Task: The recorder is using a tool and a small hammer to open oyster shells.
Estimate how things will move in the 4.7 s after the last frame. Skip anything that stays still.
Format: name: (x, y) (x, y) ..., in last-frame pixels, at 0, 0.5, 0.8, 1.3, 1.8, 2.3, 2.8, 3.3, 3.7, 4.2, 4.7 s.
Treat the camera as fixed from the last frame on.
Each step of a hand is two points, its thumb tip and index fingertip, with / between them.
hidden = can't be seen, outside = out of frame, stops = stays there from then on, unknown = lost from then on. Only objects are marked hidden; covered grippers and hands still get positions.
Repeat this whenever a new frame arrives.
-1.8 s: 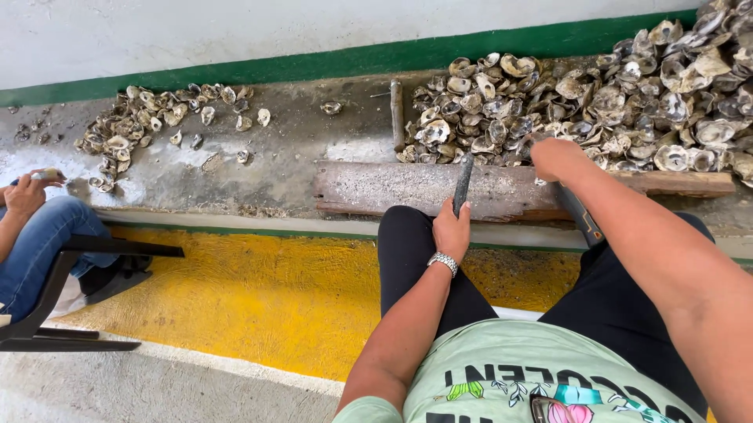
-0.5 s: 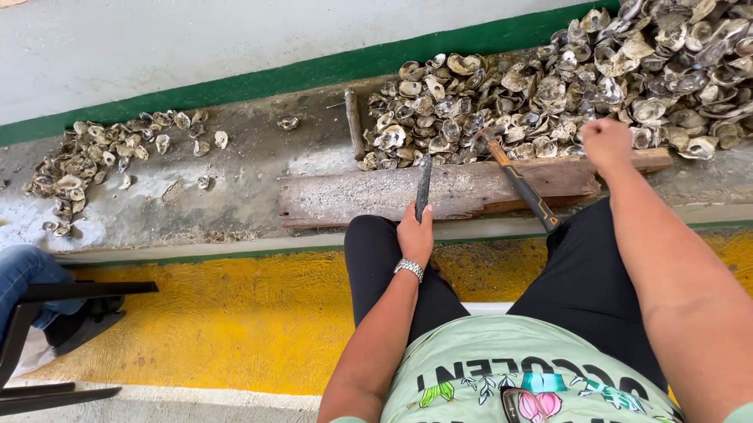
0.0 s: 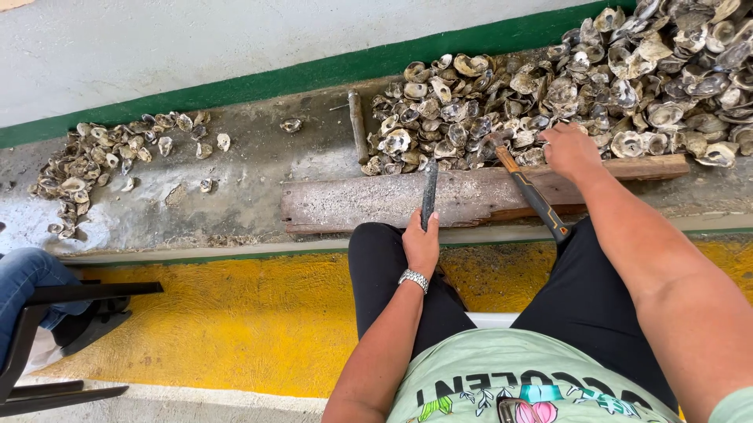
dark rod punch tool with nail: (429, 196) (430, 196) (431, 196) (429, 194) (425, 192) (441, 200) (450, 204) stops
small hammer with orange and black handle: (526, 188) (526, 188) (526, 188) (526, 188) (526, 188) (520, 179) (533, 212) (514, 227) (507, 227) stops
gray and white oyster shell: hidden hidden hidden (544, 122) (470, 179) (470, 194) stops
left hand: (436, 213)/(425, 208) (436, 212)/(427, 209) (437, 212)/(428, 207) (436, 211)/(426, 207) (434, 209)/(424, 205) (443, 219)/(430, 208) (448, 225)/(434, 212) stops
right hand: (548, 147)/(542, 138) (527, 148)/(521, 132) (538, 132)/(530, 125) (560, 116)/(556, 111) (486, 180)/(484, 168) (521, 191)/(537, 180) (526, 222)/(526, 220) (513, 240)/(521, 220) stops

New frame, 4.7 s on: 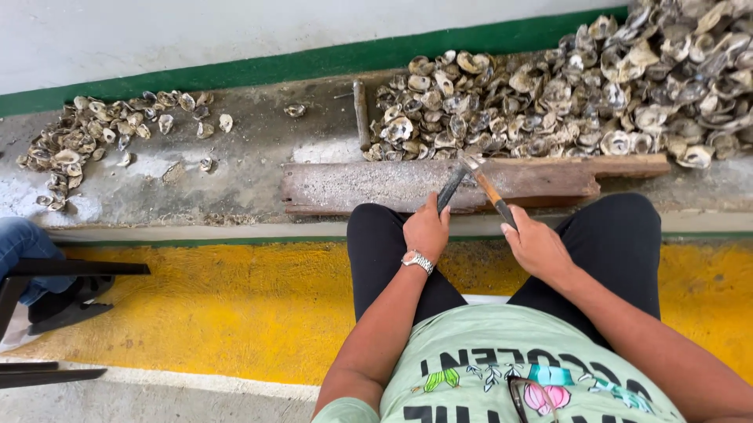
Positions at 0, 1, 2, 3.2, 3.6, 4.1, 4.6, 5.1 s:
small hammer with orange and black handle: (500, 204) (500, 202) (505, 199) (547, 160) (538, 160) stops
gray and white oyster shell: (468, 177) (468, 177) (468, 177) (474, 177) (496, 172) (505, 171) (518, 173) (125, 29)
left hand: (447, 209)/(434, 194) (447, 205)/(435, 192) (447, 207)/(433, 194) (451, 210)/(440, 198) (460, 211)/(452, 195) (454, 206)/(443, 194) (443, 203)/(435, 199) (445, 206)/(438, 205)
right hand: (506, 224)/(513, 204) (504, 222)/(510, 201) (504, 222)/(509, 203) (542, 177)/(553, 160) (507, 176)/(510, 161) (510, 174)/(508, 162) (524, 169)/(527, 169) (368, 105)/(366, 93)

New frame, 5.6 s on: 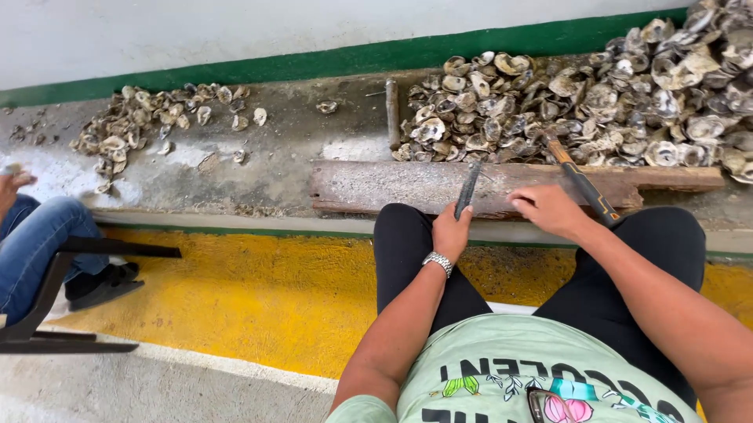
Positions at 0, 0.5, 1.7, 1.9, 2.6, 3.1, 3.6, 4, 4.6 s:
dark rod punch tool with nail: (467, 192) (462, 188) (463, 185) (462, 183) (458, 179) (457, 177) (459, 173) (457, 174) (462, 183)
small hammer with orange and black handle: (578, 177) (578, 177) (578, 177) (578, 177) (578, 177) (578, 177) (578, 177) (572, 169) (565, 159)
small gray oyster shell: hidden hidden hidden hidden hidden hidden hidden (518, 104) (493, 176)
left hand: (470, 206)/(461, 203) (466, 205)/(457, 202) (466, 204)/(459, 202) (465, 200)/(459, 199) (463, 195)/(457, 195) (463, 192)/(458, 194) (463, 189)/(458, 190) (461, 189)/(454, 187) (465, 200)/(457, 195)
right hand: (514, 204)/(508, 200) (546, 205)/(552, 196) (535, 204)/(537, 201) (531, 168)/(530, 168) (531, 109)/(527, 98) (541, 106)/(537, 105) (497, 136)/(504, 121) (521, 118)/(519, 114) (554, 183)/(572, 157)

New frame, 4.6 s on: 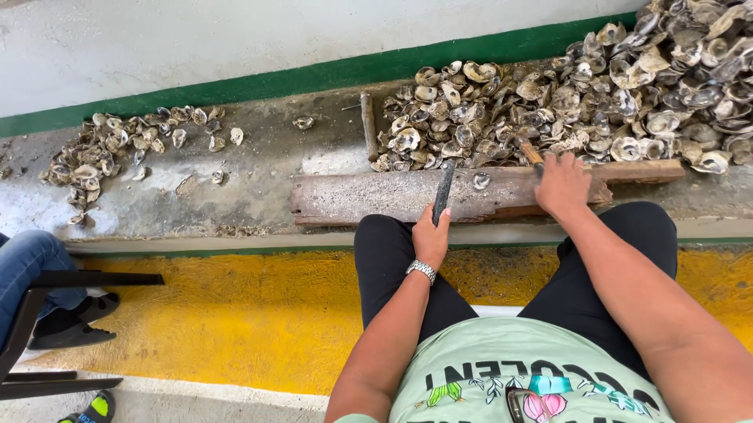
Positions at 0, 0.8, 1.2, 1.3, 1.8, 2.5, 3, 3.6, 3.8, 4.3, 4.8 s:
dark rod punch tool with nail: (444, 193) (453, 195) (453, 195) (453, 197) (454, 199) stops
small hammer with orange and black handle: (539, 168) (518, 214) (526, 213) (527, 212) (526, 211) (504, 221) stops
right hand: (534, 187)/(550, 161) (515, 229)/(518, 233) (521, 228)/(523, 230) (523, 227)/(526, 230) (521, 226)/(522, 222) (510, 247)/(513, 226) stops

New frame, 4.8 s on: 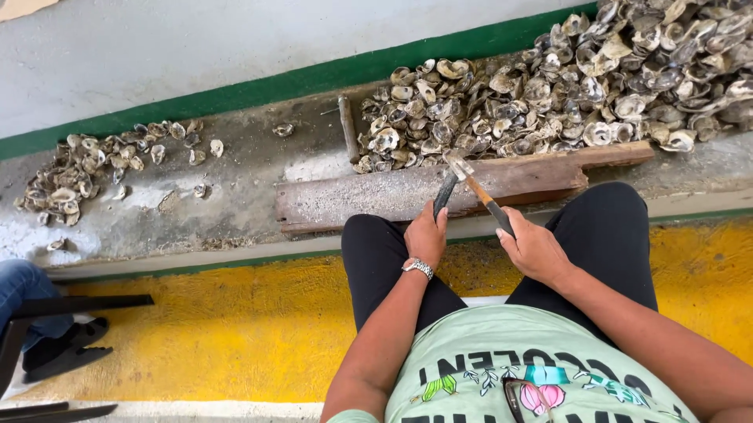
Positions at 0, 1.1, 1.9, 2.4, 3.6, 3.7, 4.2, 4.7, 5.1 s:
dark rod punch tool with nail: (445, 194) (447, 195) (446, 193) (439, 193) (469, 198) (471, 198) (468, 195) (443, 193) (443, 197)
small hammer with orange and black handle: (493, 207) (495, 211) (492, 209) (525, 171) (523, 159) stops
small gray oyster shell: hidden hidden hidden (455, 176) (498, 171) (499, 169) (501, 163) (543, 161) (321, 73)
left hand: (445, 210)/(433, 203) (446, 212)/(433, 204) (445, 211)/(433, 203) (440, 208)/(432, 202) (467, 216)/(457, 202) (467, 216)/(457, 202) (467, 213)/(457, 201) (444, 208)/(439, 207) (446, 210)/(441, 211)
right hand: (500, 232)/(503, 210) (500, 235)/(506, 213) (500, 234)/(503, 220) (526, 186)/(539, 177) (497, 170)/(502, 166) (498, 169)/(503, 166) (501, 161)/(505, 160) (549, 167)/(542, 164) (415, 91)/(411, 70)

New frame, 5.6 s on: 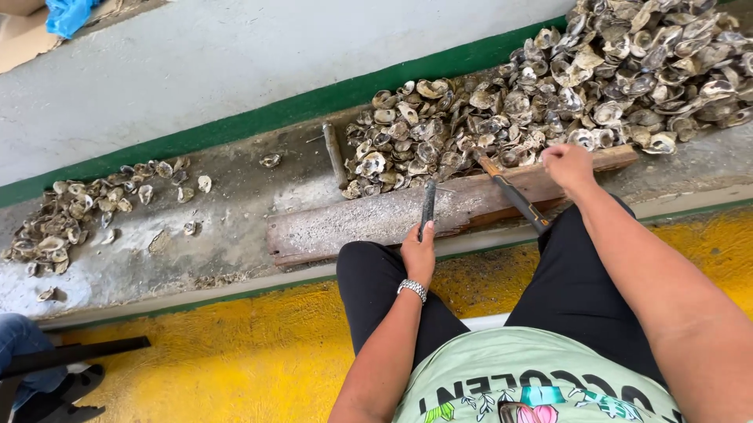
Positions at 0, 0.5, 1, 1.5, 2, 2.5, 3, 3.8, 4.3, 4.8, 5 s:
dark gray oyster shell: hidden hidden hidden hidden hidden hidden hidden (487, 122) (503, 121) (482, 184) (465, 205)
right hand: (543, 153)/(539, 149) (568, 132)/(563, 131) (513, 162)/(512, 149) (535, 143)/(533, 144) (493, 135)/(490, 114) (484, 133)/(480, 126) (486, 135)/(485, 131) (487, 123)/(487, 121) (509, 123)/(508, 123) (485, 182)/(475, 174) (475, 195)/(466, 196)

